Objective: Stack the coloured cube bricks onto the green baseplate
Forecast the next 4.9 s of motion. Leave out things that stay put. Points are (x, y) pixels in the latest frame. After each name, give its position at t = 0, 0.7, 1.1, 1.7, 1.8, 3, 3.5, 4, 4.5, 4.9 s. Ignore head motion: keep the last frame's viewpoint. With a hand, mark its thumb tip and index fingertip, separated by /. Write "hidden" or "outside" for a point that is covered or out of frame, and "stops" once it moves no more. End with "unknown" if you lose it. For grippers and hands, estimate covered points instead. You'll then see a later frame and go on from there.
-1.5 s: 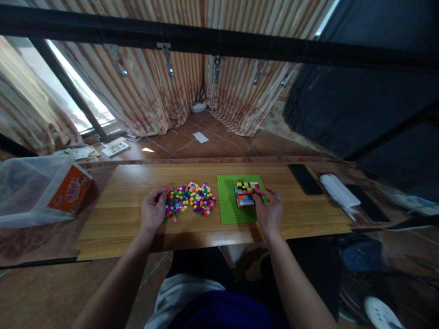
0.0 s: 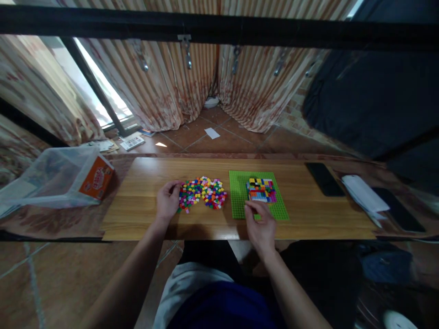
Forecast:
small cube brick: hidden hidden (214, 201) (238, 205) (250, 204) (268, 191) (273, 191) (270, 191) (275, 191) (270, 188)
right hand: (249, 207)/(245, 204) (216, 201)/(213, 199) (216, 200)/(212, 200) (240, 208)/(236, 205) (253, 206)/(249, 203) (269, 192)/(271, 191) (275, 189)/(274, 189) (272, 189)/(273, 190) (278, 189)/(274, 191) (272, 186)/(270, 187)

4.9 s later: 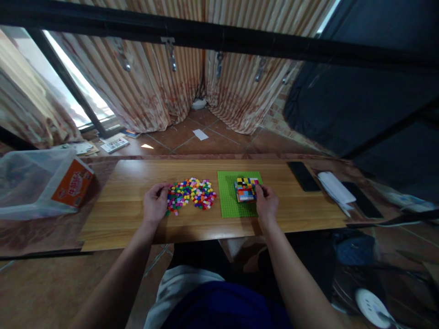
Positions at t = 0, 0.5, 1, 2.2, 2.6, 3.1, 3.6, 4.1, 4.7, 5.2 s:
small red cube brick: hidden hidden (202, 198) (253, 189) (251, 187) (253, 188) (254, 187) hidden hidden hidden
right hand: (258, 185)/(256, 186) (258, 188)/(258, 185) (203, 198)/(201, 197) (256, 192)/(252, 189) (255, 188)/(252, 186) (253, 188)/(257, 183) (254, 189)/(259, 184) (236, 208)/(234, 204) (201, 209)/(199, 209) (201, 207)/(200, 209)

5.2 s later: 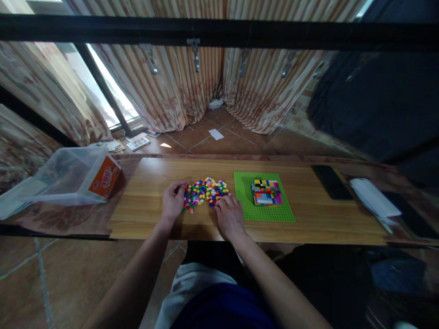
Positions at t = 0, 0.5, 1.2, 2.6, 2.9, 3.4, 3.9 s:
small cube brick: hidden (218, 204) (276, 197) (275, 188) (275, 187) hidden hidden
right hand: (216, 207)/(215, 208) (219, 204)/(216, 205) (278, 199)/(275, 196) (277, 190)/(280, 186) (276, 190)/(277, 185) (282, 191)/(281, 187) (249, 210)/(245, 207)

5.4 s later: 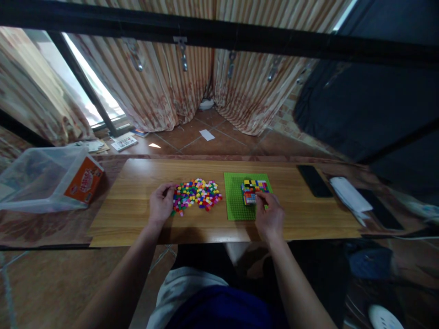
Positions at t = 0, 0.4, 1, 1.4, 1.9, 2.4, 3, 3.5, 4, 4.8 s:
right hand: (259, 197)/(254, 195) (260, 193)/(256, 191) (261, 190)/(259, 190) (260, 190)/(259, 187) (265, 198)/(267, 192) (226, 201)/(221, 196) (216, 204)/(214, 203) (215, 202)/(212, 203) (223, 202)/(218, 202) (219, 212)/(211, 212)

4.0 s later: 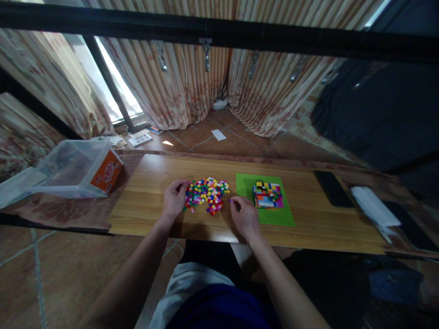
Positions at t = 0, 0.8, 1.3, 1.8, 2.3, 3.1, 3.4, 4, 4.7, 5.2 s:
small dark cube brick: (230, 200) (224, 205) (227, 203) (250, 202) (273, 195) (270, 192) (270, 193) hidden hidden hidden
small cube brick: hidden hidden hidden hidden hidden hidden hidden hidden (224, 200) (250, 202)
right hand: (234, 202)/(228, 202) (229, 212)/(221, 211) (234, 207)/(226, 204) (255, 207)/(247, 202) (274, 198)/(270, 195) (270, 193)/(270, 191) (271, 193)/(270, 191) (269, 203)/(266, 198) (226, 203)/(222, 203) (253, 206)/(247, 203)

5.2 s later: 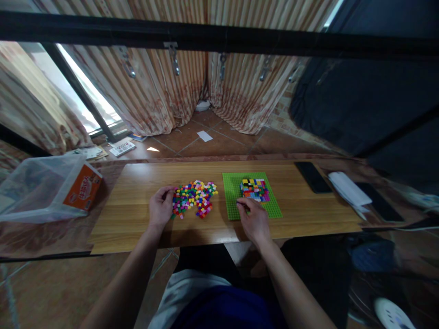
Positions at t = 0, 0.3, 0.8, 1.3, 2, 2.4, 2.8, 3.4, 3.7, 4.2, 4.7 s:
small cube brick: (238, 201) (259, 194) (257, 192) hidden hidden hidden hidden hidden hidden hidden hidden
small cube brick: hidden hidden hidden hidden hidden hidden (218, 191) (219, 195) (243, 194) (255, 190) (254, 188)
right hand: (240, 204)/(235, 202) (260, 196)/(257, 194) (260, 193)/(259, 191) unknown

